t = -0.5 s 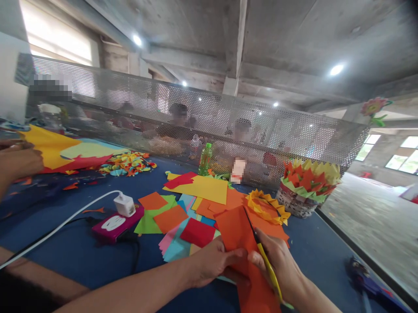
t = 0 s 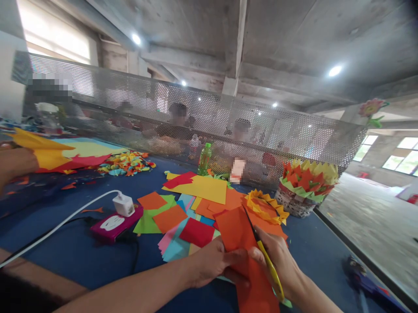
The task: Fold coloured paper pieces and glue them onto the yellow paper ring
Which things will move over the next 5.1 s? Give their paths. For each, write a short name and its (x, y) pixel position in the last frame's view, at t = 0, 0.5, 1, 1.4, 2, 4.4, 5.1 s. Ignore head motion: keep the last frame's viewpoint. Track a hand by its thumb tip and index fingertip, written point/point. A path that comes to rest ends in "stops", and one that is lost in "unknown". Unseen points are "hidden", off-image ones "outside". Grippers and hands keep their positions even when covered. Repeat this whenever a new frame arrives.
yellow and red handled scissors: (262, 248) (260, 247) (262, 248) (261, 247) (264, 246) (301, 261) (305, 266)
orange paper strip: (245, 252) (244, 251) (245, 252) (245, 250) (246, 252) (211, 197) (210, 198)
left hand: (253, 256)/(257, 252) (253, 256)/(257, 248) (254, 257)/(259, 248) (254, 257)/(259, 248) (255, 255)/(260, 250) (209, 191)/(205, 190) (209, 190)/(205, 188)
right hand: (248, 253)/(256, 250) (248, 251)/(256, 251) (250, 250)/(257, 253) (250, 251)/(255, 252) (250, 248)/(256, 249) (295, 250)/(296, 250) (293, 259)/(300, 263)

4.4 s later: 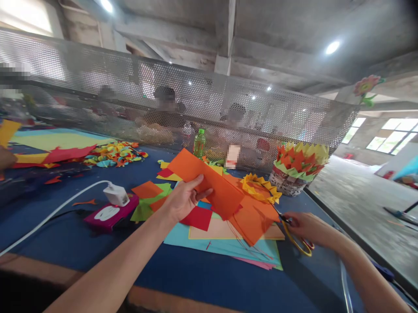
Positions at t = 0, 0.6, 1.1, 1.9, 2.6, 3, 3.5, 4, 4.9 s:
yellow and red handled scissors: (292, 233) (296, 236) (290, 237) (280, 237) (282, 239) (282, 234) stops
orange paper strip: (206, 183) (206, 183) (205, 183) (202, 183) (201, 182) (201, 182) (201, 181) (198, 179) (193, 175)
left hand: (204, 176)/(201, 176) (204, 175)/(200, 174) (204, 176)/(201, 174) (200, 175)/(195, 175) (200, 176)/(195, 175) (201, 176)/(194, 176) (199, 174)/(194, 171) (198, 173)/(190, 173) (191, 170)/(185, 171)
right hand: (286, 224)/(286, 224) (284, 233)/(290, 235) unknown

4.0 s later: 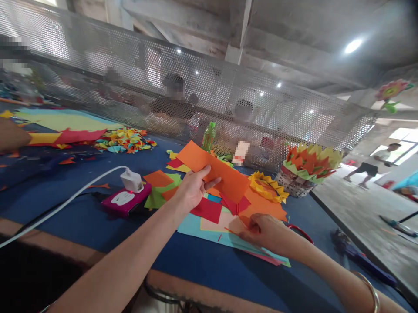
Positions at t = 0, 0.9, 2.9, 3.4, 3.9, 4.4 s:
orange paper strip: (214, 172) (208, 168) (220, 188) (214, 181) (227, 185) (240, 208)
thin orange paper sliver: (236, 230) (244, 230) (203, 149) (215, 153) stops
left hand: (214, 167)/(206, 165) (207, 163)/(201, 163) (212, 178)/(210, 173) (213, 175)/(212, 172) (219, 175)/(220, 175) (221, 194)/(220, 194)
right hand: (242, 230)/(254, 233) (262, 245)/(260, 249) (196, 144)/(196, 145) (225, 162)/(224, 166) (248, 197)/(252, 203) (265, 216)/(264, 223)

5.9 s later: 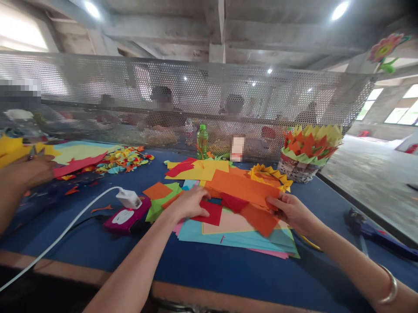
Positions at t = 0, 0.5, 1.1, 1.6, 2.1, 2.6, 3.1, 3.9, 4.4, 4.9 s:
orange paper strip: (244, 190) (245, 196) (249, 199) (248, 199) (248, 200) (250, 200) (250, 199) (250, 197) (258, 213) (267, 225)
red paper square: (209, 213) (218, 195) (221, 193) (220, 193) (219, 192) (220, 191) (219, 191) (221, 191) (235, 200) (243, 206)
left hand: (212, 199)/(211, 195) (209, 188)/(216, 189) (213, 182)/(211, 178) (214, 182)/(215, 182) (215, 182)/(217, 181) (215, 181)/(217, 180) (215, 181)/(217, 182) (213, 180)/(215, 180) (229, 190)/(227, 198) (238, 197)/(241, 202)
right hand: (265, 197)/(272, 206) (264, 202)/(270, 211) (264, 205)/(268, 212) (263, 204)/(270, 214) (263, 205)/(269, 215) (262, 205)/(270, 216) (263, 203)/(269, 214) (264, 203)/(269, 213) (267, 196)/(263, 188) (253, 205)/(256, 214)

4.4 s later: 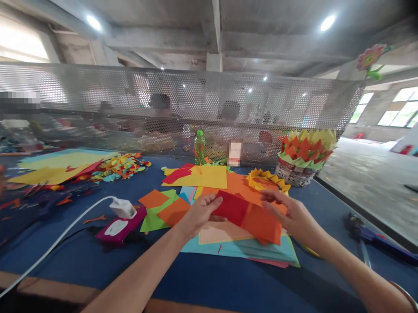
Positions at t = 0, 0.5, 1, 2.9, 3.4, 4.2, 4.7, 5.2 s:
yellow and red handled scissors: (308, 249) (308, 249) (308, 249) (303, 230) (284, 226) (242, 218) stops
orange paper strip: (256, 220) (265, 232) (267, 242) (243, 185) (233, 173) (239, 177) stops
red paper square: (231, 208) (238, 214) (234, 233) (216, 199) (211, 192) (214, 196) stops
left hand: (226, 197)/(224, 204) (234, 204)/(238, 209) unknown
right hand: (264, 202)/(260, 194) (250, 212)/(254, 221) (245, 223)/(248, 231) (296, 230)/(288, 219) unknown

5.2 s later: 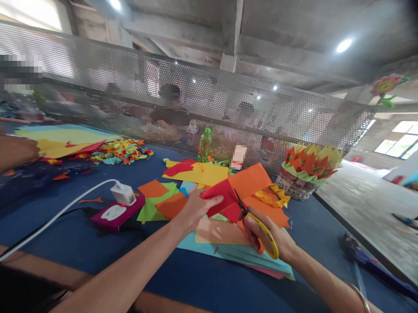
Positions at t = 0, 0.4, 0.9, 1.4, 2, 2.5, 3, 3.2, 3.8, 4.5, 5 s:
orange paper strip: (248, 181) (248, 181) (248, 182) (249, 182) (246, 186) (246, 188) (244, 189) hidden hidden hidden hidden
red paper square: (219, 196) (219, 196) (220, 197) (220, 198) (222, 200) (224, 203) (226, 204) (226, 204) (226, 204) (227, 208) (229, 209)
left hand: (228, 198)/(225, 192) (228, 199)/(224, 195) (230, 200)/(225, 196) (230, 201)/(225, 196) (231, 202)/(228, 197) (233, 206)/(230, 202) (234, 208)/(230, 203) (235, 208)/(231, 203) (234, 207)/(231, 202) (235, 208)/(234, 207) (236, 210)/(235, 210)

